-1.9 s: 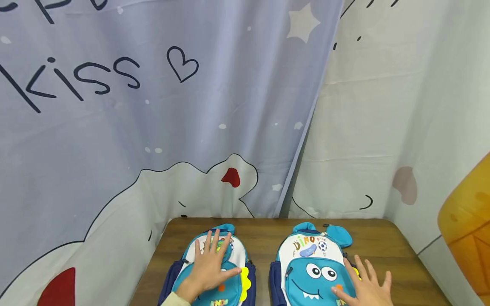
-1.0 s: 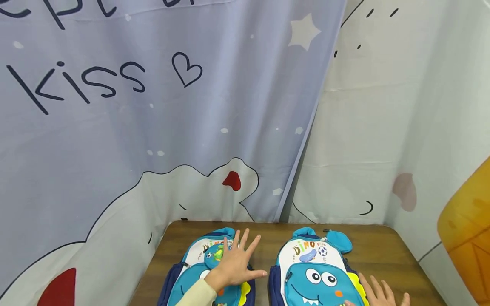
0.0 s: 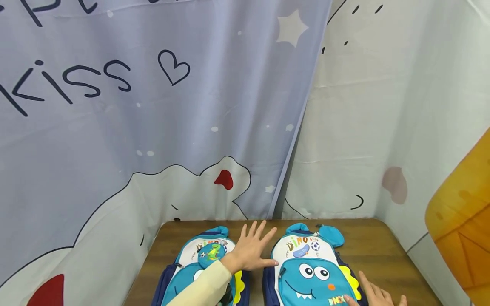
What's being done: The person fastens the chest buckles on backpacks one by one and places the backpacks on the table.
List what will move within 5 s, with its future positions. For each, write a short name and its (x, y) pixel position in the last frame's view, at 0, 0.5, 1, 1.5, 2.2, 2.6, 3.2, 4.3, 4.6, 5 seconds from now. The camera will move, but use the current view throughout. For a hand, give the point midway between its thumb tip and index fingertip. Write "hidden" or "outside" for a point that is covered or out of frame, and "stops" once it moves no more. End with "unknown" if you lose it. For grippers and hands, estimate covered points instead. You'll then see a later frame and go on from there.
left hand: (274, 243) (282, 242) (291, 241) (305, 244) (315, 242) (318, 242) (320, 240) (321, 246) stops

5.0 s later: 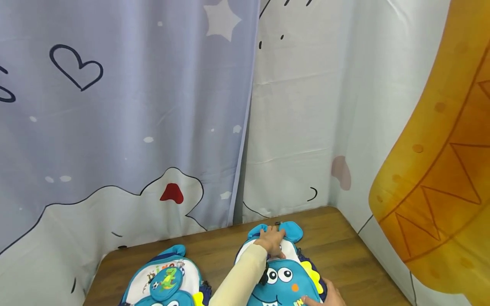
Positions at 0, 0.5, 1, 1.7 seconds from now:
left hand: (282, 245) (283, 245) (283, 241) (281, 230)
right hand: (310, 288) (306, 285) (304, 282) (300, 275)

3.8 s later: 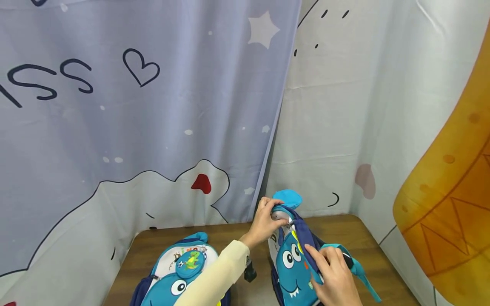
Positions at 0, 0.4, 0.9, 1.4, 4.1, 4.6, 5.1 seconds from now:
blue dinosaur backpack: (297, 258) (297, 258) (295, 261) (290, 263) (292, 273) stops
left hand: (284, 211) (279, 212) (271, 216) (259, 224) (256, 244) (263, 249) (266, 252)
right hand: (307, 258) (301, 258) (284, 270) (260, 298) unknown

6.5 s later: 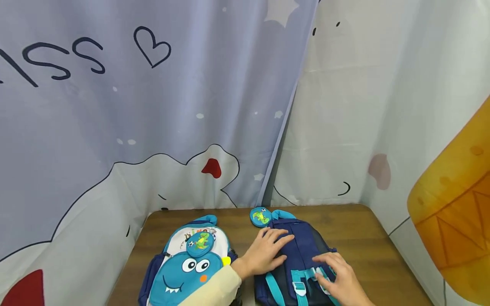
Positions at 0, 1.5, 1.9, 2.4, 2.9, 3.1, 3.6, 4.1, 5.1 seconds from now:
left hand: (287, 246) (309, 265) (313, 272) (306, 268) (300, 264) (299, 263) (295, 264) stops
right hand: (309, 267) (318, 265) (317, 267) (317, 268) (314, 268) (313, 268) (308, 270) (306, 276) (309, 268)

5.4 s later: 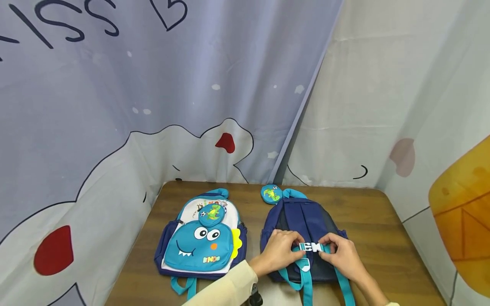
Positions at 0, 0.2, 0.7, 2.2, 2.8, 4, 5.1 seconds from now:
left hand: (301, 246) (302, 246) (301, 246) (303, 245) (304, 245) (304, 246) (288, 240)
right hand: (315, 246) (315, 246) (314, 245) (312, 246) (312, 246) (310, 247) (297, 239)

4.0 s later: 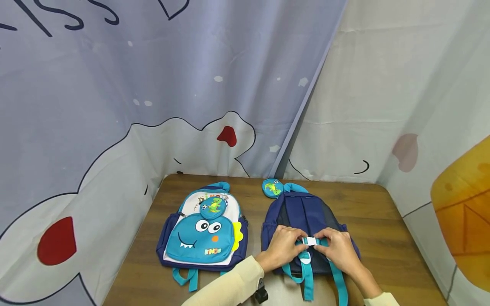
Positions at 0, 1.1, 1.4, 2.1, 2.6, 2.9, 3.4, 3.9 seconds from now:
left hand: (305, 240) (289, 234) (284, 230) (273, 222) (264, 218) (258, 215) (249, 210) (244, 210)
right hand: (310, 241) (298, 233) (290, 233) (277, 235) (264, 239) (257, 241) (248, 244) (244, 242)

